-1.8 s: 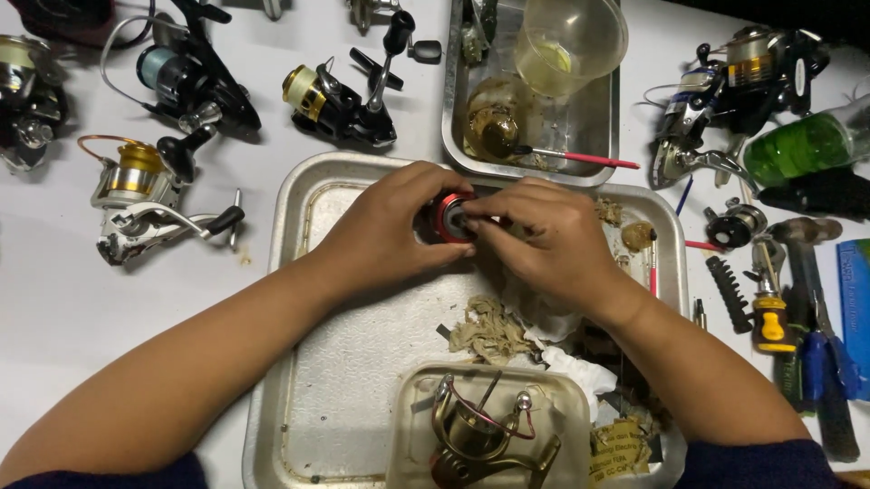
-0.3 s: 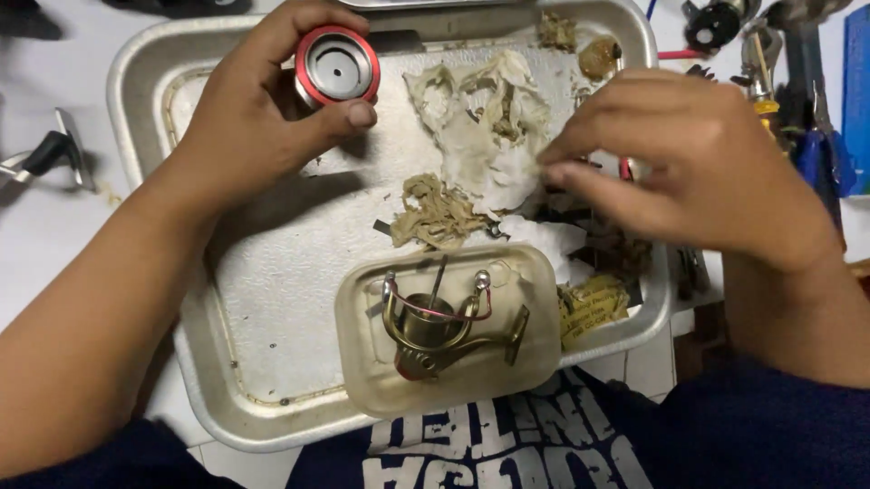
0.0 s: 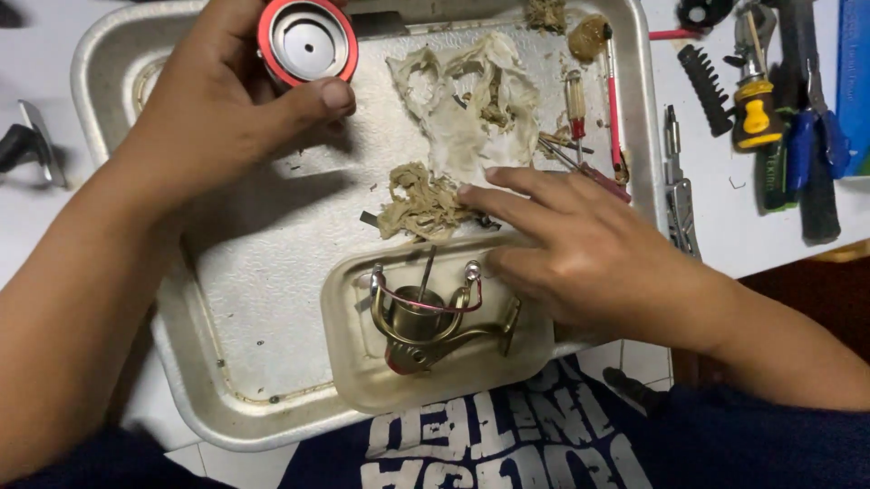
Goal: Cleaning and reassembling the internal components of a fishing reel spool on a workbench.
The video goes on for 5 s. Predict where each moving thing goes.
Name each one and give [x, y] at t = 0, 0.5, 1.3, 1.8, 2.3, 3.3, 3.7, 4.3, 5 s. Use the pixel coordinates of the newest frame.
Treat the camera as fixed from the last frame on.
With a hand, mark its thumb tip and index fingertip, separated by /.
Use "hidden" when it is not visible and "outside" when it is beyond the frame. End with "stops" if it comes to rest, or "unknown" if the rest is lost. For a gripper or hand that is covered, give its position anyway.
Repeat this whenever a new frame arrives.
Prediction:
red-rimmed metal reel spool: [307, 45] [436, 15] [402, 55] [401, 62] [395, 46] [387, 11] [408, 35] [401, 24] [393, 7]
small wire retaining clip: hidden hidden hidden hidden [494, 207] outside outside hidden hidden
left hand: [346, 94]/[323, 18] [483, 83]/outside [378, 13]/[442, 10] [374, 1]/[449, 14] outside/[435, 1] [354, 10]/outside [374, 39]/outside [410, 70]/outside [381, 34]/outside
right hand: [504, 290]/[508, 273] [489, 276]/[490, 260] [503, 258]/[508, 256] [511, 260]/[489, 253] [504, 231]/[474, 199] outside [419, 8]/outside [411, 14]/outside [411, 49]/[391, 7]

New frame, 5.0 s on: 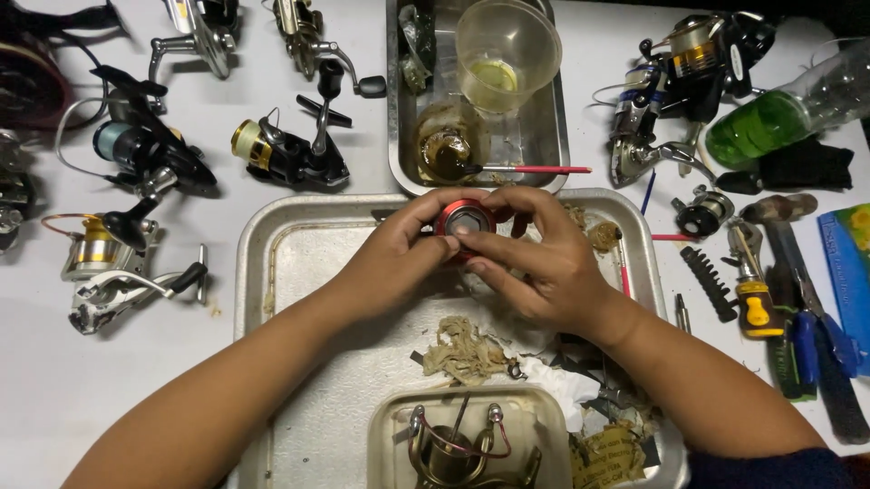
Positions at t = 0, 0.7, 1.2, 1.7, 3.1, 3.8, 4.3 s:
red-rimmed metal reel spool: [465, 228] [461, 221] [461, 229] [473, 227] [459, 228] [447, 242] [452, 240]
thin screwdriver with dark red handle: [602, 349] [602, 349] [602, 349] [602, 349] [602, 349] [602, 349] [585, 310]
left hand: [454, 242]/[488, 187] [461, 240]/[483, 186] [456, 243]/[480, 197] [462, 234]/[481, 199] [441, 221]/[474, 210] [440, 219]/[461, 214] [444, 215]/[480, 219]
right hand: [473, 255]/[465, 232] [477, 239]/[475, 215] [474, 255]/[468, 230] [479, 247]/[496, 209] [521, 213]/[518, 192] [598, 316]/[599, 306] [603, 325]/[591, 303]

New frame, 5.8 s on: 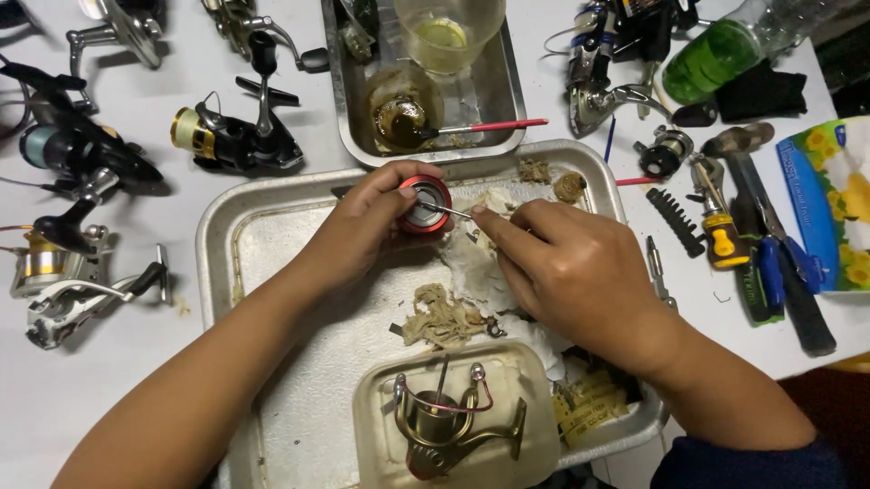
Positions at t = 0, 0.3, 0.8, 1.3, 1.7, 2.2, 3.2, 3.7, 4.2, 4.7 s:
red-rimmed metal reel spool: [423, 206] [421, 207] [422, 224] [422, 224] [407, 217] [407, 226] [410, 170] [451, 215] [449, 213] [456, 231]
thin screwdriver with dark red handle: [459, 213] [462, 219] [456, 233] [459, 229] [492, 186] [489, 197] [528, 268] [543, 296] stops
left hand: [415, 192]/[442, 179] [414, 187]/[445, 178] [422, 190]/[457, 191] [422, 189]/[456, 199] [398, 169]/[444, 197] [397, 168]/[451, 208] [385, 161]/[434, 168] [454, 249]/[456, 208] [456, 235]/[458, 204] [448, 232]/[446, 241]
right hand: [502, 236]/[477, 214] [506, 236]/[487, 221] [499, 247]/[478, 231] [501, 243]/[485, 229] [531, 206]/[516, 190] [523, 209]/[510, 197] [547, 296]/[517, 255] [500, 245]/[519, 255] [490, 243]/[499, 238] [464, 272]/[459, 199]

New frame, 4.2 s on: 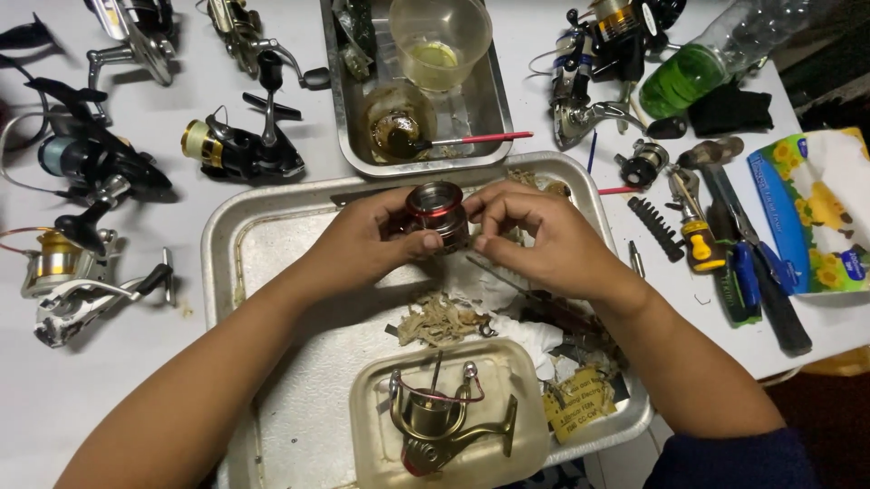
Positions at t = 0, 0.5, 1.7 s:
red-rimmed metal reel spool: [439, 216] [446, 233] [471, 216]
left hand: [446, 235]/[447, 209] [438, 234]/[437, 245] [450, 264]/[459, 196]
right hand: [478, 244]/[485, 239] [453, 272]/[448, 203] [505, 211]/[471, 183]

